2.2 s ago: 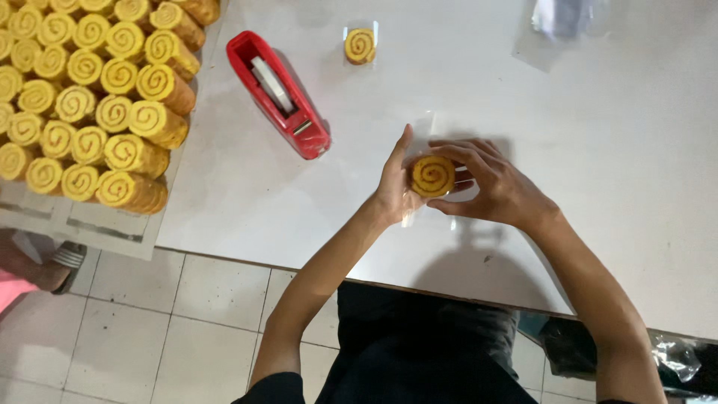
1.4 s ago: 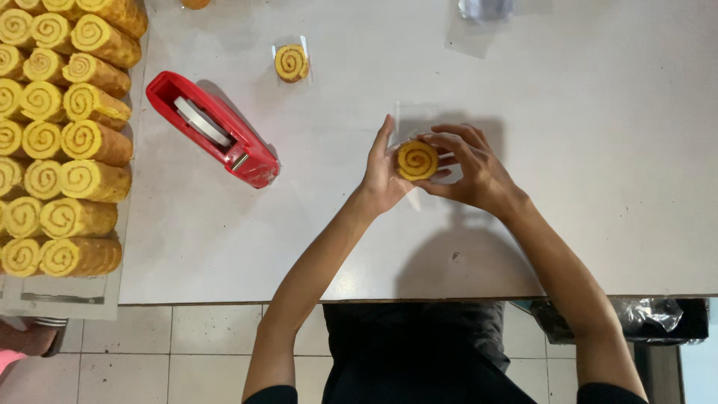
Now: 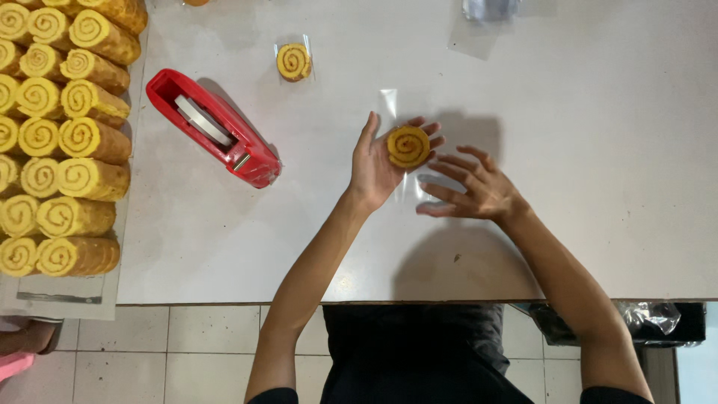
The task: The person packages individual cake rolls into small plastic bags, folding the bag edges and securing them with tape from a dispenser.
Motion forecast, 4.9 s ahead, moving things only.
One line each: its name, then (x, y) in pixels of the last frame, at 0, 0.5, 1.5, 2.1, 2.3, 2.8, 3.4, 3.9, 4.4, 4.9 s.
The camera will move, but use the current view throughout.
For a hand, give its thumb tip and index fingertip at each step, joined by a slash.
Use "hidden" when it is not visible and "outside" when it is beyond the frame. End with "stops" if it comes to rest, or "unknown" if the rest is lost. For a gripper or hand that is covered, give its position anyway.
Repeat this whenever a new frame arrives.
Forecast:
yellow spiral cake slice: (408, 147) (415, 155) (423, 159) (418, 160) (418, 160) (423, 156) (422, 156) (419, 149) (424, 151) (426, 153)
clear plastic wrapper: (407, 147) (415, 144) (421, 146) (416, 157) (416, 156) (421, 155) (421, 155) (419, 146) (424, 147) (426, 149)
left hand: (371, 110)/(425, 118) (386, 120)/(435, 127) (425, 154)/(426, 135) (419, 152)/(421, 130) (423, 153)/(423, 130) (418, 156)/(421, 129) (422, 161)/(417, 126) (418, 152)/(410, 122) (416, 149)/(416, 125) (415, 156)/(418, 129)
right hand: (421, 211)/(422, 182) (429, 176)/(431, 171) (440, 150)/(466, 123) (430, 156)/(427, 147) (431, 161)/(425, 151) (429, 176)/(430, 157) (428, 176)/(430, 158) (432, 163)/(448, 142) (437, 157)/(453, 125) (438, 153)/(460, 125)

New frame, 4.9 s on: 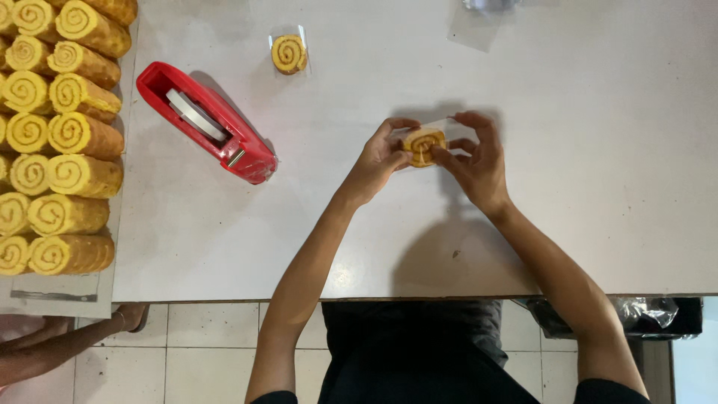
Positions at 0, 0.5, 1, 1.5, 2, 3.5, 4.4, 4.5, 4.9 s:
yellow spiral cake slice: (424, 147) (424, 157) (422, 152) (420, 150) (420, 148) (251, 212) (249, 214) stops
clear plastic wrapper: (424, 144) (423, 155) (420, 150) (418, 150) (418, 148) (250, 210) (248, 212) stops
small piece of clear tape: hidden hidden hidden hidden hidden hidden (247, 161) (246, 161) (264, 168)
left hand: (413, 151)/(416, 122) (414, 152)/(418, 128) (412, 149)/(417, 126) (407, 141)/(413, 119) (420, 150)/(412, 116) (245, 216)/(229, 188) (241, 219)/(223, 191) stops
right hand: (437, 147)/(459, 118) (439, 148)/(449, 114) (429, 163)/(426, 149) (430, 156)/(429, 143) (429, 156)/(431, 137) (238, 144)/(248, 140) (245, 166)/(259, 170) (243, 162)/(258, 169) (259, 170)/(272, 170)

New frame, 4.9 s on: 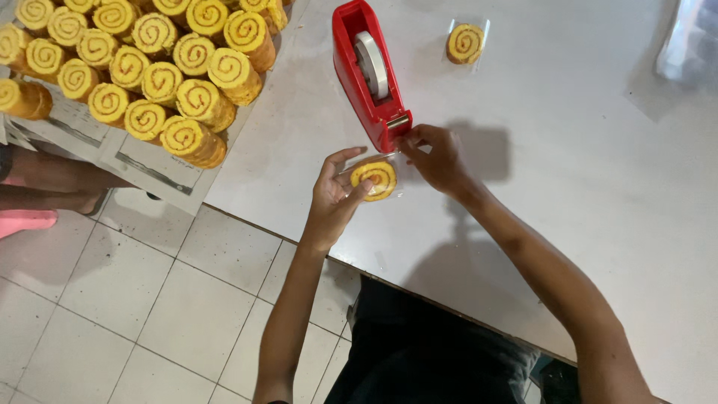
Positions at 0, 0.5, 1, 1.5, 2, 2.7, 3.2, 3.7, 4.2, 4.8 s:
yellow spiral cake slice: (374, 180) (414, 171) (460, 184) (476, 190) (469, 190) (467, 191) (471, 187) (479, 181) (476, 183) (503, 191)
clear plastic wrapper: (374, 177) (414, 169) (457, 181) (473, 187) (467, 189) (466, 191) (467, 187) (474, 181) (474, 180) (500, 189)
small piece of clear tape: (396, 141) (440, 192) (468, 213) (474, 205) (468, 197) (468, 194) hidden hidden hidden hidden
left hand: (369, 183)/(357, 149) (408, 176)/(390, 142) (454, 188)/(438, 152) (469, 199)/(457, 165) (468, 200)/(459, 172) (469, 199)/(457, 178) (469, 197)/(454, 174) (475, 193)/(457, 173) (467, 187)/(445, 155) (495, 190)/(481, 153)
right hand: (394, 142)/(400, 146) (450, 198)/(453, 189) (475, 220)/(475, 215) (480, 213)/(473, 206) (477, 205)/(472, 205) (473, 197)/(473, 196) (468, 208)/(471, 200) (476, 205)/(475, 197) (476, 209)/(491, 191) (509, 221)/(552, 173)

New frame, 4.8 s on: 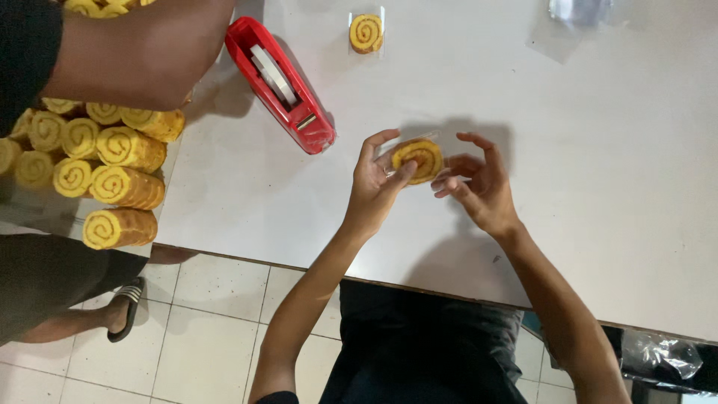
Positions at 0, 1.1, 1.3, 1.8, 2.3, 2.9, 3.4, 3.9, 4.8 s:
yellow spiral cake slice: (416, 162) (388, 52) (373, 17) (364, 22) (361, 22) (361, 42) stops
clear plastic wrapper: (415, 160) (388, 53) (373, 16) (364, 22) (361, 22) (363, 43) stops
clear plastic wrapper: hidden hidden hidden hidden hidden hidden hidden (586, 22) (555, 98)
left hand: (411, 163)/(395, 131) (393, 92)/(371, 82) (396, 108)/(378, 94) (410, 118)/(401, 105) (411, 118)/(403, 104) (409, 123)/(406, 115) (410, 139)/(409, 139) (410, 143)/(409, 141) (454, 121)/(471, 112)
right hand: (435, 188)/(463, 134) (401, 41)/(420, 15) (384, 7)/outside (371, 18)/outside (370, 14)/outside (518, 1)/outside (572, 38)/(609, 30) (576, 39)/(607, 33) (592, 87)/(586, 80)

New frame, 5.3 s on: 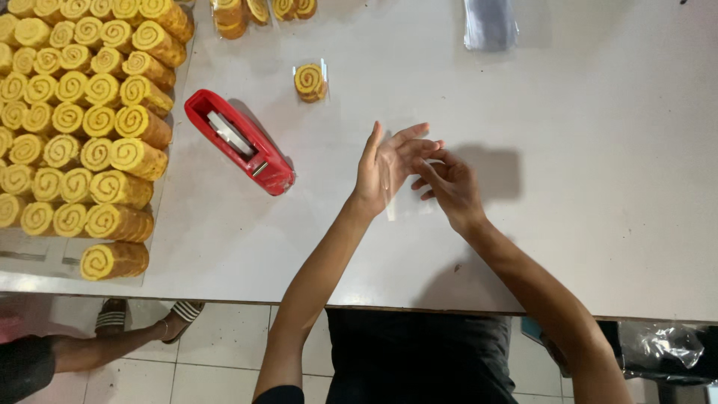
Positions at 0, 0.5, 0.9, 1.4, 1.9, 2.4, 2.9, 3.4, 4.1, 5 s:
clear plastic wrapper: (408, 166) (386, 161) (368, 171) (251, 265) (176, 327) (154, 346) (152, 341) (153, 339) (156, 320) (355, 212)
yellow spiral cake slice: (96, 263) (96, 263) (96, 263) (96, 263) (96, 263) (92, 267) (95, 265) (89, 267) (103, 290) (352, 210)
left hand: (371, 123)/(429, 123) (354, 119)/(406, 126) (334, 130)/(386, 139) (200, 245)/(264, 226) (115, 337)/(168, 292) (97, 345)/(147, 305) (98, 338)/(146, 300) (98, 336)/(147, 297) (90, 332)/(145, 280) (314, 178)/(372, 177)
right hand: (418, 158)/(418, 153) (398, 191)/(399, 189) (398, 194)/(397, 192) (342, 209)/(344, 205) (122, 269)/(112, 248) (118, 279)/(67, 257) (116, 280)/(80, 258) (112, 280)/(71, 264) (128, 313)/(75, 283) (362, 233)/(335, 192)

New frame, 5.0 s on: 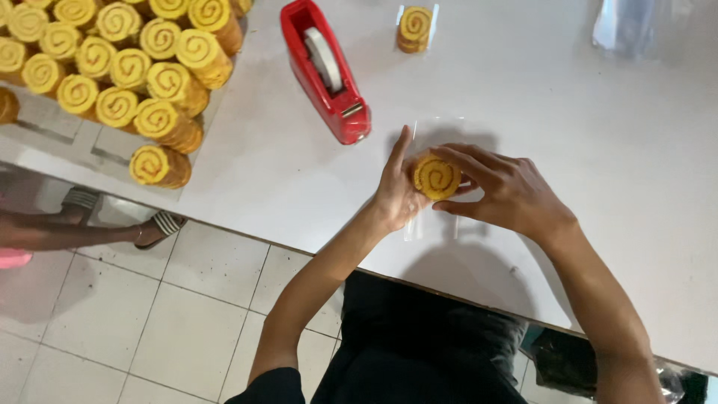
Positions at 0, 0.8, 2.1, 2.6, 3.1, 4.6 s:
clear plastic wrapper: (435, 180) (488, 177) (486, 179) (483, 173) (484, 160) (491, 151)
yellow spiral cake slice: (436, 176) (491, 176) (486, 178) (480, 173) (482, 173) (490, 164)
left hand: (407, 130)/(462, 147) (479, 119)/(525, 153) (477, 125)/(521, 157) (468, 119)/(520, 149) (466, 123)/(520, 149) (502, 163)/(501, 142)
right hand: (443, 203)/(434, 151) (499, 193)/(495, 152) (474, 200)/(490, 157) (477, 242)/(489, 211) (496, 194)/(499, 190) (509, 162)/(521, 157)

